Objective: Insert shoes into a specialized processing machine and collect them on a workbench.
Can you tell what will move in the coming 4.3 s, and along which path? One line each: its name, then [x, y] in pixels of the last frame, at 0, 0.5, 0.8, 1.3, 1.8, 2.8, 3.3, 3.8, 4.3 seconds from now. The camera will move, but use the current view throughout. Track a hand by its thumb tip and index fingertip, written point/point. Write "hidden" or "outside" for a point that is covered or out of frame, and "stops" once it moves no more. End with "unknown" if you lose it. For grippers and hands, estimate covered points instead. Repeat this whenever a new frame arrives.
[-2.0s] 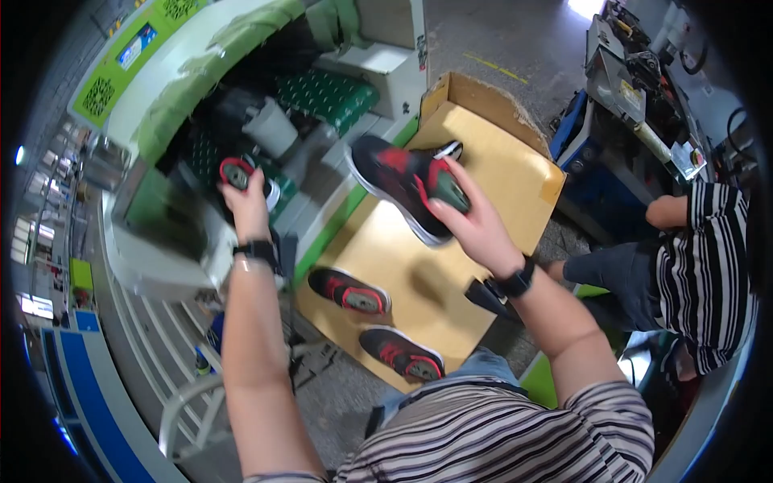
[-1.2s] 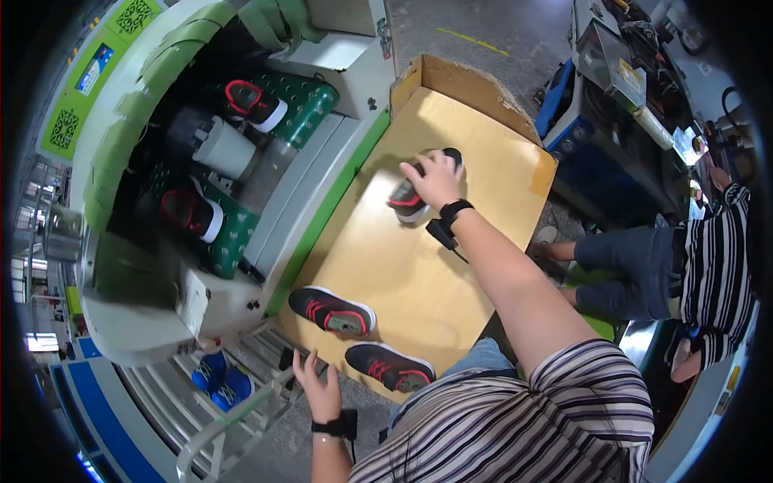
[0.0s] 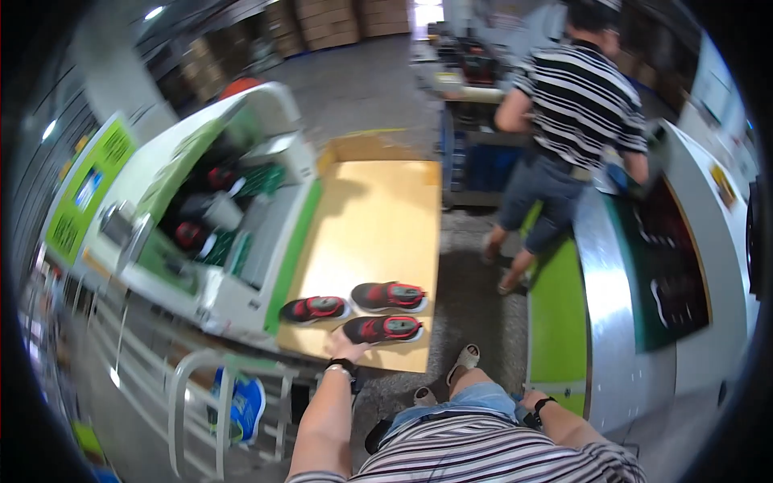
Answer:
black and red sneaker: hidden [340, 205] [340, 205] [340, 205] [340, 205] [354, 177] [378, 258] [395, 275] [388, 237]
left hand: [371, 348]/[342, 328] [405, 322]/[397, 307] [416, 316]/[408, 299] [438, 322]/[421, 303] [382, 349]/[334, 336] unknown
right hand: [515, 404]/[522, 399] [505, 383]/[507, 382] [510, 407]/[512, 409] [505, 389]/[506, 390] [491, 342]/[491, 336] [359, 211]/[365, 183] [416, 283]/[403, 259] [418, 300]/[419, 270] [415, 275]/[416, 253]

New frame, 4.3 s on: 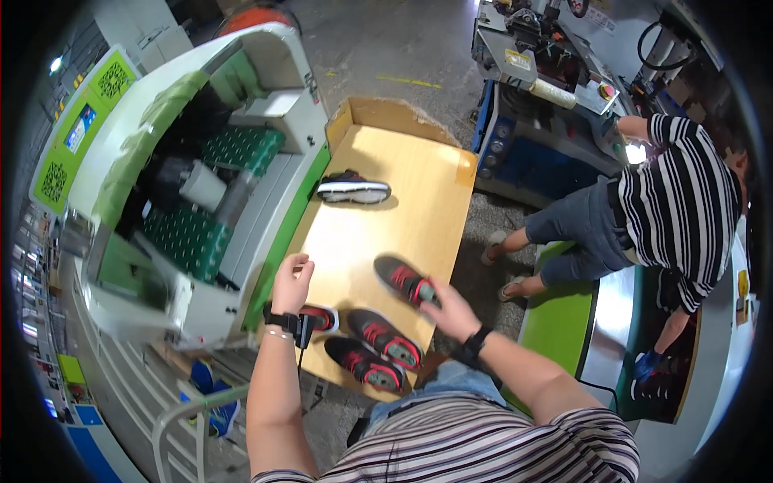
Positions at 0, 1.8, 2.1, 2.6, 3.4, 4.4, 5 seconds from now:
black and red sneaker: [405, 281] [396, 297] [398, 311] [399, 305] [421, 273] [224, 141] [224, 141]
black and red sneaker: [354, 190] [325, 269] [322, 289] [321, 281] stops
black and red sneaker: hidden hidden hidden [318, 233] [332, 220] [194, 240] [180, 222]
left hand: [311, 263]/[306, 258] [333, 294]/[322, 264] [343, 304]/[325, 280] [329, 314]/[314, 291] [323, 252]/[309, 231] [199, 263]/[219, 250] [370, 347]/[348, 324]
right hand: [424, 307]/[432, 279] [407, 334]/[409, 304] [414, 337]/[416, 304] [417, 327]/[423, 295] [439, 302]/[444, 271] [283, 194]/[281, 163] [409, 329]/[403, 306]

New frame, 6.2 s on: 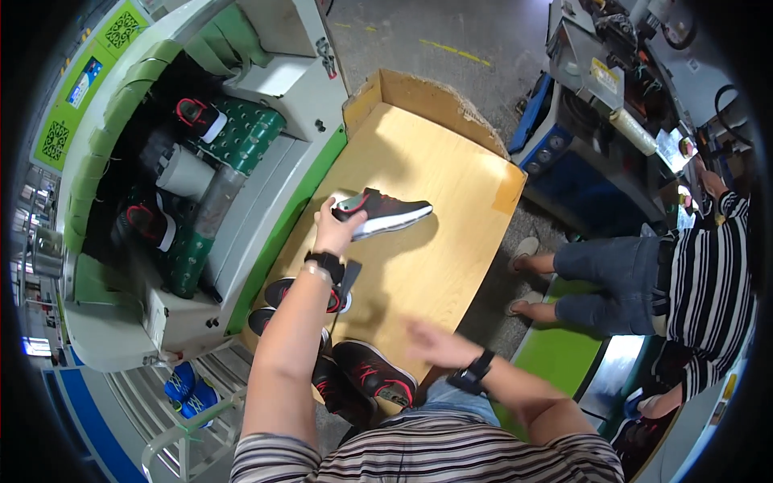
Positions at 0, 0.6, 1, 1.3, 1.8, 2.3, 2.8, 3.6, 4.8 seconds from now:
black and red sneaker: [380, 214] [422, 283] [406, 348] [404, 348] [404, 348] [404, 348] [405, 353] [407, 290] [150, 174]
black and red sneaker: hidden hidden hidden hidden hidden [491, 231] [491, 231] [320, 214] [103, 242]
left hand: [361, 218]/[332, 202] [388, 394]/[380, 365] [386, 400]/[390, 372] [387, 373]/[381, 347] [386, 385]/[388, 359] [399, 396]/[399, 381] [382, 353]/[381, 333] [335, 238]/[317, 229] [367, 384]/[348, 348]
right hand: [411, 359]/[410, 328] [426, 307]/[437, 272] [418, 371]/[434, 346] [441, 423]/[446, 412] [447, 461]/[450, 461] [463, 443]/[470, 438] [416, 370]/[430, 340] [443, 293]/[443, 260] [431, 351]/[428, 323]

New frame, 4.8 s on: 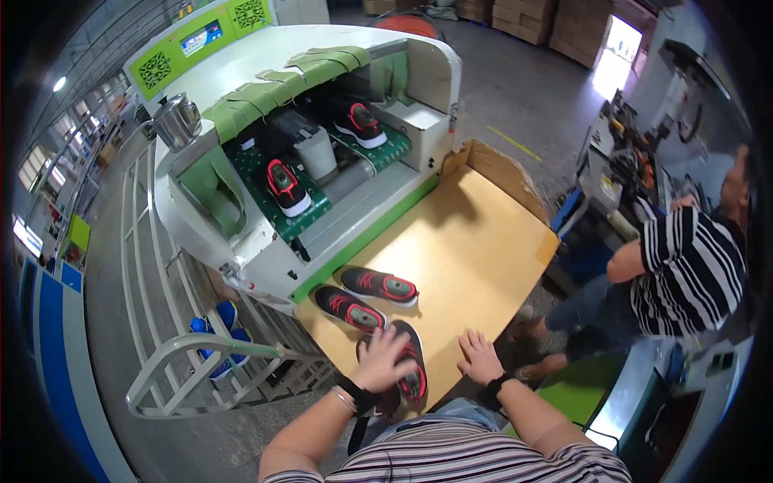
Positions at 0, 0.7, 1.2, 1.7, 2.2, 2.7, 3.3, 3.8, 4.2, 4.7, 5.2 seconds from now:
black and red sneaker: [378, 286] [378, 286] [378, 286] [378, 286] [378, 286] [383, 271] [362, 118] [353, 120] stops
black and red sneaker: hidden [398, 241] [398, 241] [395, 239] [395, 261] [294, 191] [282, 179] stops
black and red sneaker: hidden hidden hidden hidden hidden hidden hidden [441, 240] [441, 240] [453, 213] [447, 339]
left hand: [410, 365]/[401, 332] [414, 390]/[418, 350] [412, 394]/[417, 353] [410, 380]/[406, 348] [343, 280]/[398, 275] [275, 206]/[307, 203] [382, 340]/[369, 318] [390, 376]/[377, 349] [391, 371]/[376, 347] [390, 383]/[375, 356] [396, 388]/[396, 347]
right hand: [458, 365]/[461, 339] [442, 394]/[452, 365] [433, 327]/[438, 308] [421, 255]/[425, 233] [417, 258]/[414, 221] [403, 279]/[407, 265] [370, 155]/[386, 124] [451, 370]/[451, 344] [428, 331]/[433, 306] [435, 253]/[456, 219] [419, 353]/[437, 326]

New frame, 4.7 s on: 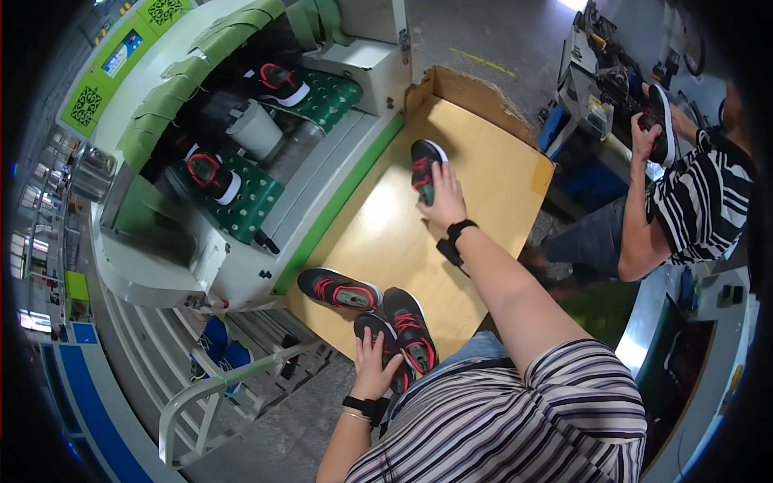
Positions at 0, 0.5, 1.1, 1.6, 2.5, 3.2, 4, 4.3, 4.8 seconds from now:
black and red sneaker: [426, 169] [450, 314] [441, 320] stops
left hand: [400, 359]/[380, 334] [407, 365]/[397, 323] [420, 342]/[404, 306] [423, 346]/[413, 311] [330, 441]/[324, 440] [340, 429]/[337, 429] [366, 462]/[369, 461] [368, 479]/[372, 479] outside
right hand: [418, 207]/[434, 166] [423, 321]/[436, 289] [468, 435]/[469, 433] [470, 441]/[471, 440] [481, 379]/[485, 370] [486, 331]/[484, 330] [428, 364]/[430, 357] [393, 372]/[395, 369] [319, 402]/[322, 393]

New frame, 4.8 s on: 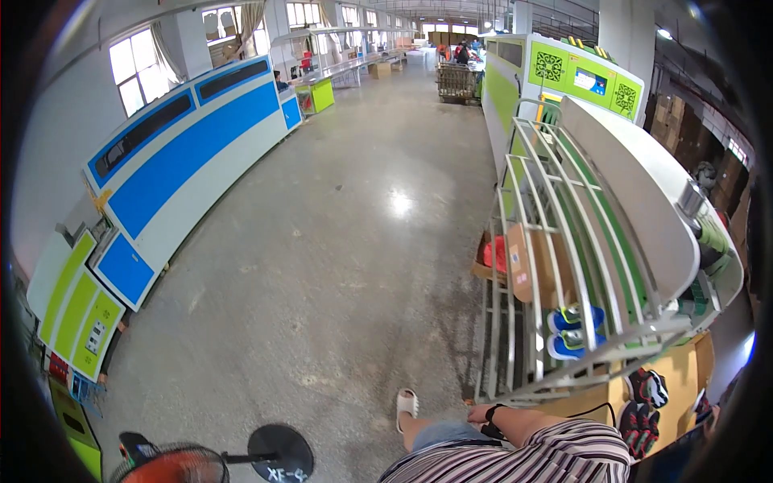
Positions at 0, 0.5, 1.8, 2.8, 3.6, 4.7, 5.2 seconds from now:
left hand: [335, 478]/[332, 478] [315, 406]/[312, 410] [335, 321]/[333, 321] [401, 351]/[400, 347] [476, 418]/[479, 412] [624, 436]/[633, 421] [621, 437]/[632, 424]
right hand: [467, 422]/[470, 420] [423, 345]/[426, 347] [383, 462]/[380, 469] outside outside outside [662, 414]/[661, 420]

